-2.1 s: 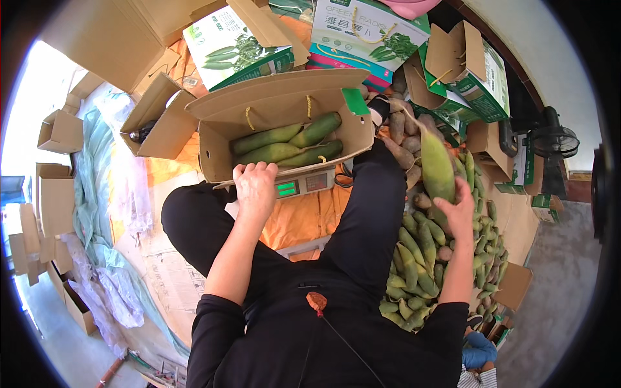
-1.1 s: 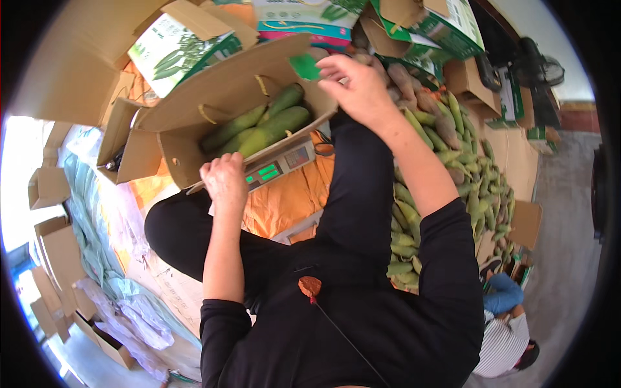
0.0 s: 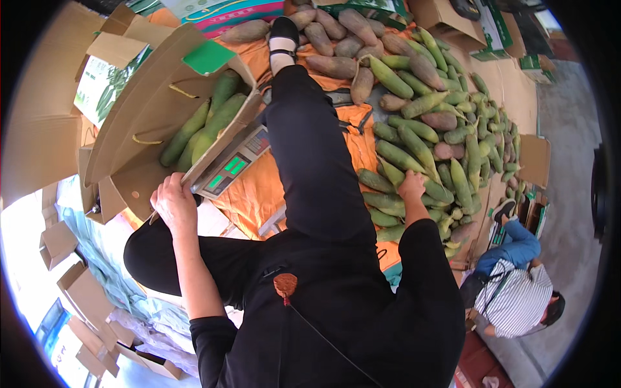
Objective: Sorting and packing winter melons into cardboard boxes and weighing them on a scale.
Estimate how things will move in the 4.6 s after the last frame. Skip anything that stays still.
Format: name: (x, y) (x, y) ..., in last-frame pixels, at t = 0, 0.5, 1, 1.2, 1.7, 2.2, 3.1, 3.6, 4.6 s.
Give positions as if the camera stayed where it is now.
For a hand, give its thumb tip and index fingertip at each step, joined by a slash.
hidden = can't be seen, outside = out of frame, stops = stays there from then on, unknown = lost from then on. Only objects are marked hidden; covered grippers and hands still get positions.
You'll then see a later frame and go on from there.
cardboard gift box with green tab: (180, 131) (176, 126) (177, 127) (176, 127) (171, 132) (180, 128) (177, 126) (171, 131) (163, 139)
tapered green melon: (393, 173) (388, 143) (291, 24) (165, 130) (195, 123) stops
long dull green melon: hidden hidden hidden hidden hidden hidden hidden (385, 171) (205, 97)
left hand: (185, 184)/(182, 178) (191, 181)/(189, 177) (191, 180)/(192, 178) (191, 179)/(192, 179) (194, 179)/(191, 175) (191, 177)/(180, 165) (183, 175)/(173, 170) (176, 173)/(171, 169) (153, 181)/(139, 174)
right hand: (404, 186)/(409, 173) (388, 166)/(400, 149) (252, 91)/(256, 15) (173, 153)/(138, 125) (184, 121)/(169, 100) (381, 131)/(382, 119) (366, 177)/(364, 174) (384, 177)/(386, 166) (232, 93)/(237, 38)

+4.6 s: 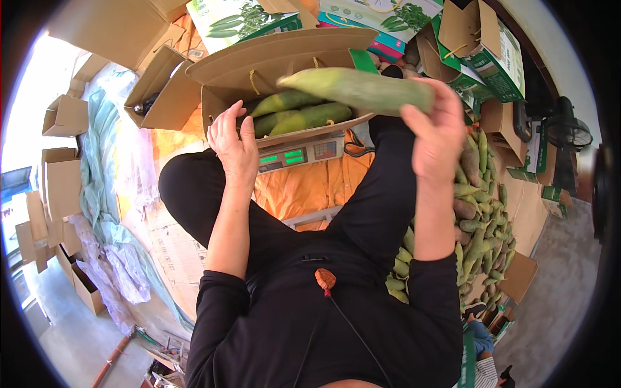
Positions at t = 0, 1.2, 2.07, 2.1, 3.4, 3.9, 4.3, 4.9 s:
cardboard gift box with green tab: (286, 92) (289, 95) (277, 82) (271, 80) (199, 276) (206, 269) (199, 270) hidden
large green melon: (312, 118) (312, 118) (298, 113) (294, 112) (218, 264) (209, 264) (209, 264) hidden
tapered green melon: (286, 102) (286, 102) (253, 97) (249, 96) hidden hidden hidden hidden
long dull green melon: (361, 90) (276, 110) (256, 103) (252, 102) (202, 277) (193, 275) (193, 275) hidden
left hand: (248, 119)/(241, 103) (194, 88)/(183, 87) (186, 90)/(189, 96) (180, 89)/(185, 95) (176, 303)/(182, 304) (182, 303)/(183, 303) (186, 312)/(178, 307) (142, 257)/(131, 250)
right hand: (404, 107)/(426, 79) (384, 65)/(378, 73) (396, 53)/(384, 58) (397, 51)/(384, 56) (183, 250)/(196, 235) (144, 194)/(148, 185) (194, 126)/(198, 118) (425, 66)/(429, 64)

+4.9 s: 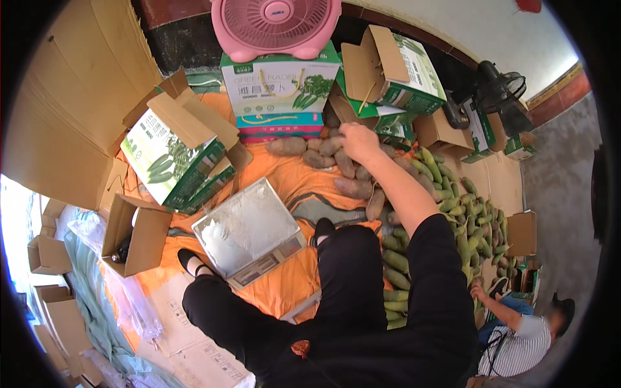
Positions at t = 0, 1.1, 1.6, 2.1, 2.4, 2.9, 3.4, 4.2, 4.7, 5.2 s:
green and white cardboard box with yellow handles: (393, 70) (400, 81) (395, 84) (398, 83) (426, 101) (349, 124) (176, 204) (234, 217) (230, 222) (244, 232)
left hand: (173, 386)/(160, 382) (148, 334)/(129, 323) (153, 331)/(135, 318) (156, 312)/(140, 298) (159, 296)/(149, 280) (195, 306)/(189, 293) (245, 324)/(202, 287) (188, 274)/(188, 265) (167, 256)/(161, 248) (256, 296)/(241, 270)
right hand: (341, 138)/(345, 133) (422, 119)/(424, 114) (417, 114)/(429, 94) (442, 108)/(443, 98) (480, 131)/(480, 128) (461, 137)/(455, 123) (289, 225)/(285, 205) (267, 307)/(264, 283) (374, 214)/(372, 206) (379, 278)/(386, 265)

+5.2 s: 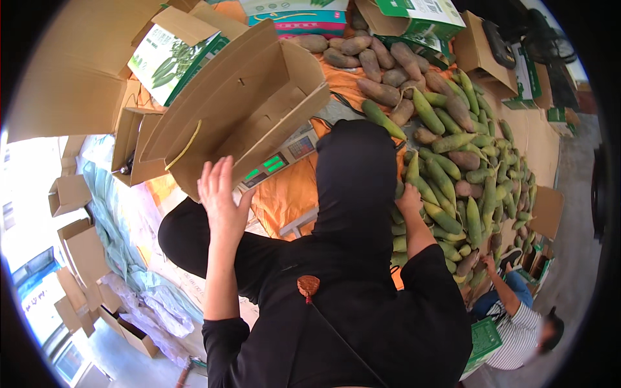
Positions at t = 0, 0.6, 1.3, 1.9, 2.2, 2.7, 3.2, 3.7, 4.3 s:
green and white cardboard box with yellow handles: (238, 116) (241, 115) (232, 125) (235, 123) (235, 120) (240, 115) (234, 118) (228, 122) (227, 123)
green melon: hidden hidden (219, 127) (259, 133) stops
slender green melon: hidden hidden hidden hidden hidden (415, 176) (423, 188) (410, 113) (239, 117)
left hand: (247, 191)/(229, 158) (241, 170)/(242, 167) (229, 177)/(233, 172) (226, 172)/(227, 170) (225, 173)/(224, 167) (227, 173)/(227, 166) (228, 174)/(227, 169) stops
right hand: (396, 199)/(406, 186) (414, 169)/(421, 160) (244, 128)/(214, 107) (337, 70)/(330, 50) (397, 151)/(401, 145) (409, 195)/(424, 189) (404, 193)/(410, 187) (410, 144)/(418, 127) (273, 116)/(251, 93)

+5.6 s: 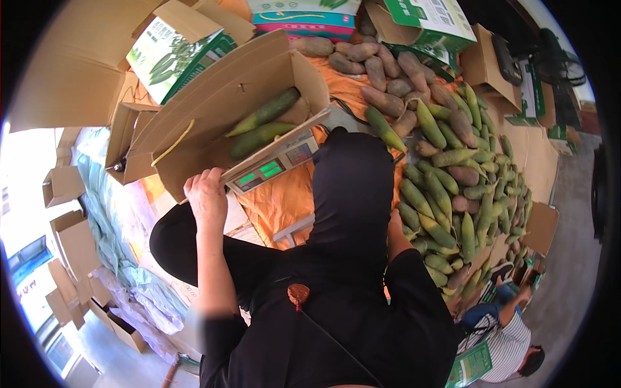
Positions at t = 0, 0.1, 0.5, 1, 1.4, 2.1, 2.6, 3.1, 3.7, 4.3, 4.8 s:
green and white cardboard box with yellow handles: (233, 121) (249, 116) (230, 124) (234, 120) (228, 120) (238, 115) (231, 118) (231, 120) (235, 118) (229, 122) (229, 125)
light green melon with long tail: hidden hidden (402, 178) (317, 68) (251, 116) (263, 123) stops
thick green melon: hidden hidden hidden hidden hidden (380, 155) (380, 155) (373, 154) (406, 186) (309, 107) (241, 148)
left hand: (220, 181)/(221, 173) (232, 176)/(234, 169) (218, 182)/(222, 178) (221, 179)/(226, 174) (222, 177)/(226, 174) (224, 177)/(225, 170) (218, 182)/(219, 176) (218, 185)/(218, 179) (220, 179)/(225, 175) stops
right hand: (380, 216)/(389, 214) (394, 219)/(401, 216) (388, 183)/(394, 166) (346, 99)/(339, 49) (275, 105)/(258, 72) (383, 169)/(390, 165) (357, 164)/(363, 166) (355, 161)/(363, 160) (416, 189)/(410, 187) (354, 118)/(331, 88) (257, 114)/(250, 97)

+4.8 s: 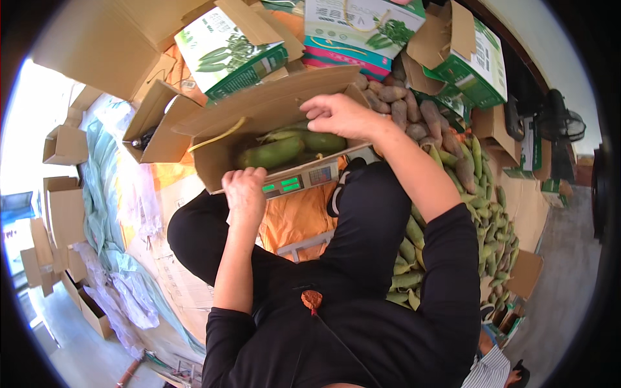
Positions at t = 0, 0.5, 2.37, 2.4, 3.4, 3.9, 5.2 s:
dark green melon: hidden hidden (373, 106) (341, 109) (321, 140) stops
right hand: (310, 127)/(303, 110) (390, 198)/(392, 194) (385, 140)/(402, 96) (361, 140)/(369, 90) (408, 161)/(410, 154) (395, 205)/(402, 204) (413, 173)/(420, 168)

